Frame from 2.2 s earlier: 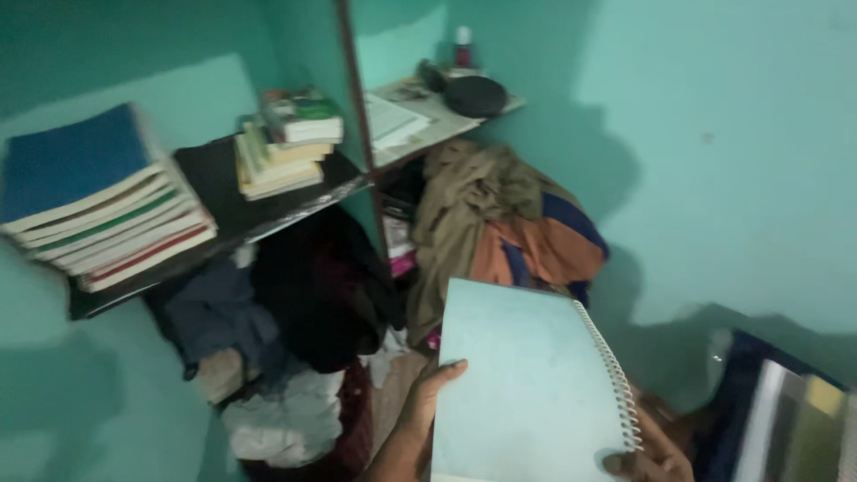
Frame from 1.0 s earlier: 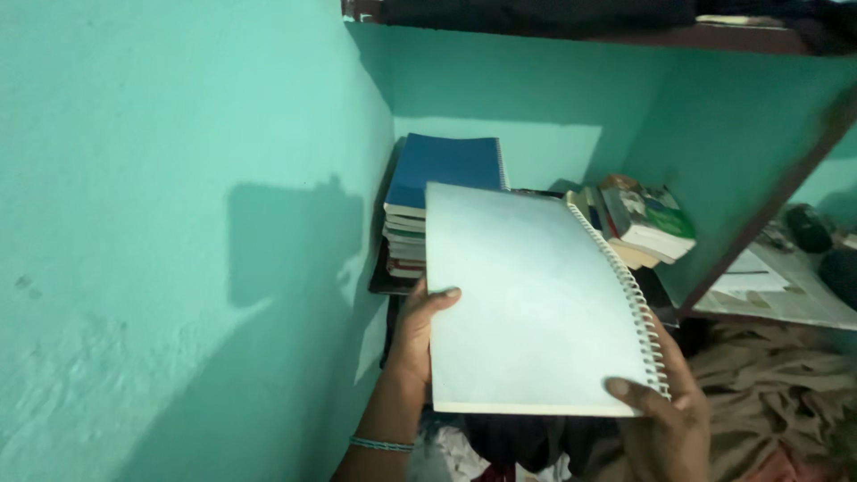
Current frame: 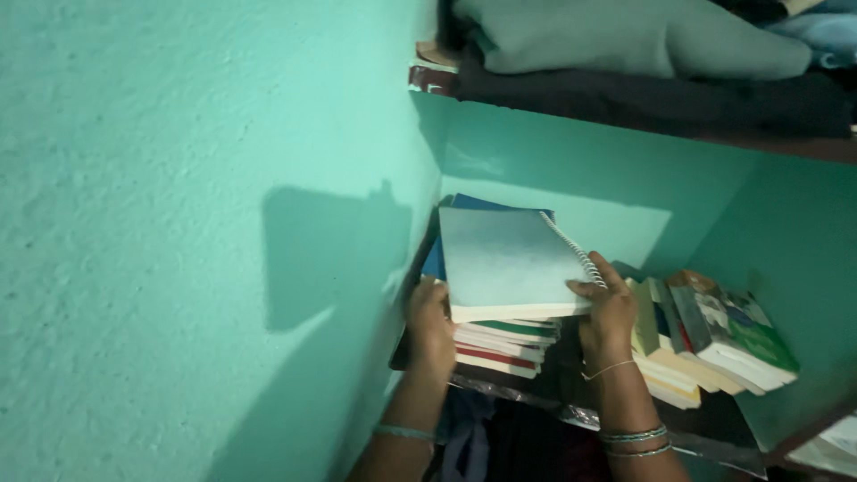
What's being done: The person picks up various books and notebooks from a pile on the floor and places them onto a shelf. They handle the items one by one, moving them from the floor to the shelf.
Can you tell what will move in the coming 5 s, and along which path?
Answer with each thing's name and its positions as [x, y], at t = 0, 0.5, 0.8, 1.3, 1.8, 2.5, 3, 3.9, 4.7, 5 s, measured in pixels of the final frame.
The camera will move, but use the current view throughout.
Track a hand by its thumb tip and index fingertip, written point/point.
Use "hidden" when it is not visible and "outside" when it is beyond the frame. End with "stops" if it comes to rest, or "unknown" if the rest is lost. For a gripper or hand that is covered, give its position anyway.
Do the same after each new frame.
pale blue spiral notebook: [514, 262] [489, 244] [492, 244] [492, 254] stops
left hand: [440, 282]/[440, 275] [422, 270]/[419, 245] [425, 270]/[429, 246] [487, 334]/[482, 294] outside outside outside unknown
right hand: [596, 280]/[593, 256] [537, 282]/[548, 259] [525, 303]/[540, 270] [558, 382]/[575, 341] outside outside unknown

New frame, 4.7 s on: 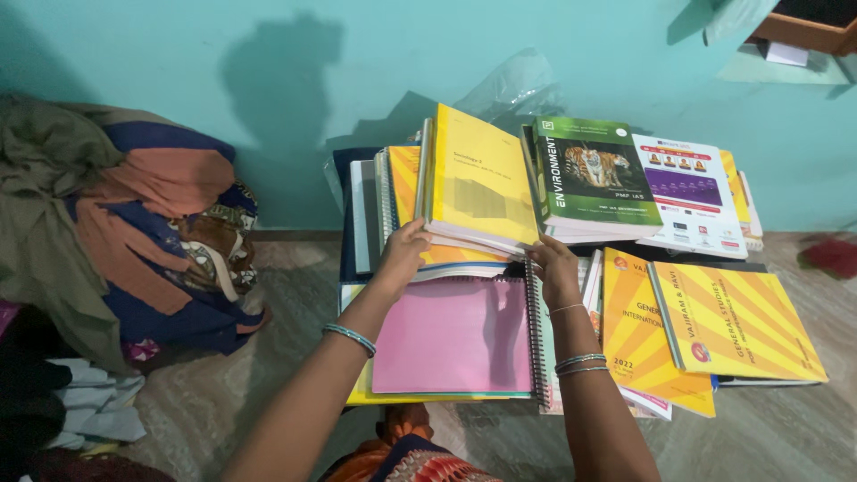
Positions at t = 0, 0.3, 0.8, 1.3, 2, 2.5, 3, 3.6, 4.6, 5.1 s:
yellow Sociology book: [482, 177] [482, 178] [484, 176] [489, 254] [472, 283] [336, 294] [13, 464] outside hidden hidden
left hand: [428, 242]/[423, 219] [429, 243]/[425, 221] [412, 235]/[420, 233] [424, 253]/[438, 257] [425, 309]/[432, 283] [235, 400]/[245, 344] outside outside unknown
right hand: [539, 246]/[537, 237] [547, 230]/[541, 232] [534, 224]/[533, 220] [535, 330]/[534, 310] [521, 357]/[512, 333] [390, 368]/[382, 339] [145, 452]/[143, 411] outside unknown

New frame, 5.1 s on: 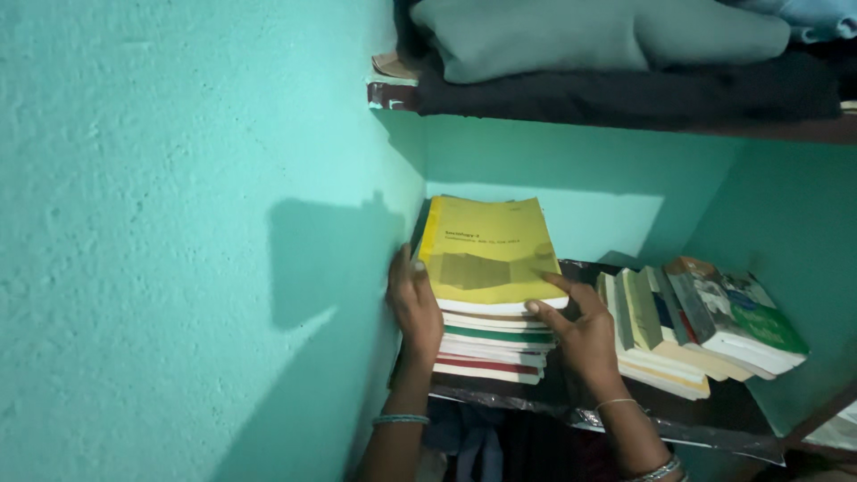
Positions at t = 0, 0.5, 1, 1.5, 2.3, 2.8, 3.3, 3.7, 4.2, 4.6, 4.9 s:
left hand: [419, 265]/[404, 246] [430, 294]/[403, 270] [427, 286]/[407, 274] [525, 425]/[476, 376] outside unknown
right hand: [531, 308]/[546, 275] [526, 313]/[547, 278] [522, 312]/[547, 281] outside/[598, 444] outside unknown

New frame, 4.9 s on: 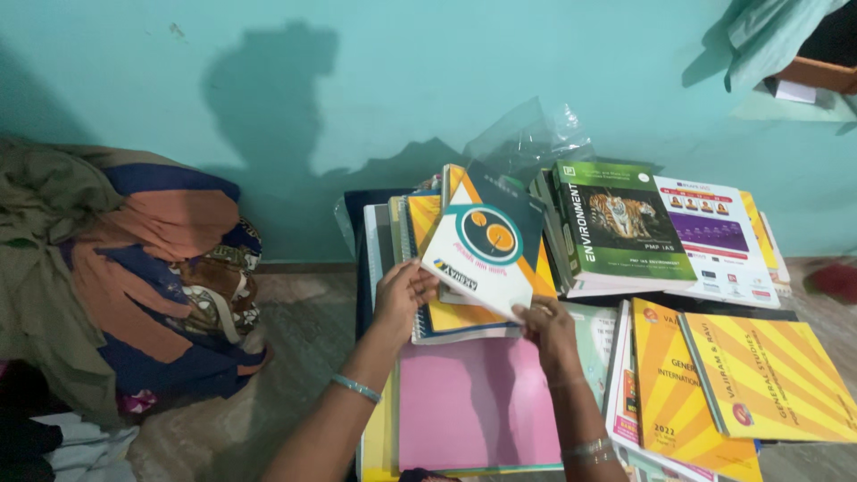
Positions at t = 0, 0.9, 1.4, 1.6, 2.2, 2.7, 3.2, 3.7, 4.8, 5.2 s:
white and teal Akshay notebook: [487, 241] [421, 285] [128, 414] outside hidden hidden hidden hidden hidden hidden
left hand: [414, 263]/[425, 263] [325, 357]/[344, 324] outside outside unknown
right hand: [519, 310]/[526, 304] [470, 394]/[476, 337] [268, 460]/[262, 397] outside/[162, 439] outside unknown

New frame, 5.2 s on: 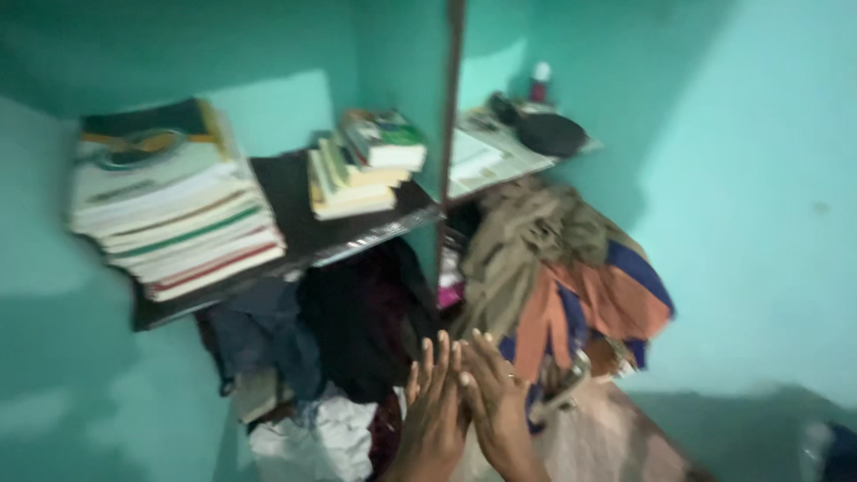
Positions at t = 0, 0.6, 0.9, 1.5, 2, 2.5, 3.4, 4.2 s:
left hand: [469, 396]/[453, 346] outside/[621, 433] outside outside outside outside outside outside
right hand: [467, 377]/[466, 348] [627, 478]/[641, 443] outside outside outside outside outside outside

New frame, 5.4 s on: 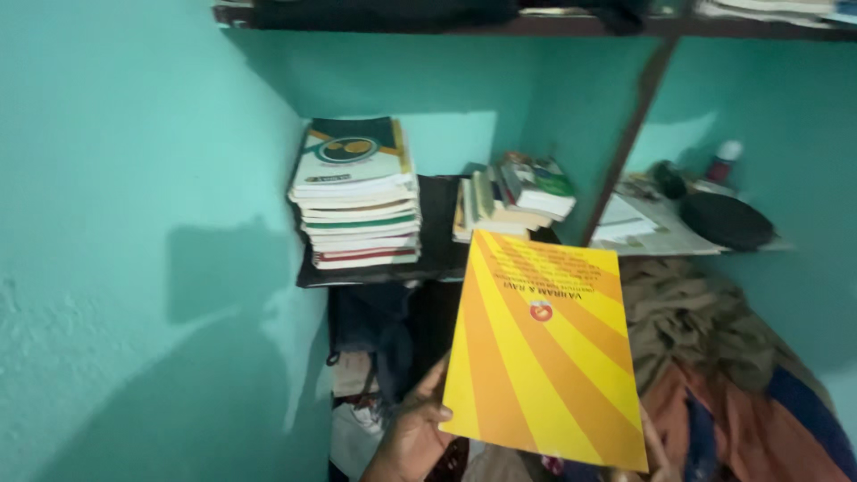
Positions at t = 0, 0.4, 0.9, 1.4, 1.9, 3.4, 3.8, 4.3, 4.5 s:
yellow-orange sunburst book: [544, 345] [441, 210] [370, 142] [350, 142] [343, 139] hidden hidden hidden hidden
left hand: [444, 409]/[462, 351] [355, 273]/[368, 228] [307, 166]/[315, 151] [304, 185]/[287, 167] [323, 187]/[292, 164] outside outside outside outside
right hand: [611, 447]/[622, 397] [494, 282]/[516, 235] [410, 175]/[415, 152] [379, 166]/[386, 150] [374, 164]/[380, 149] outside outside outside outside

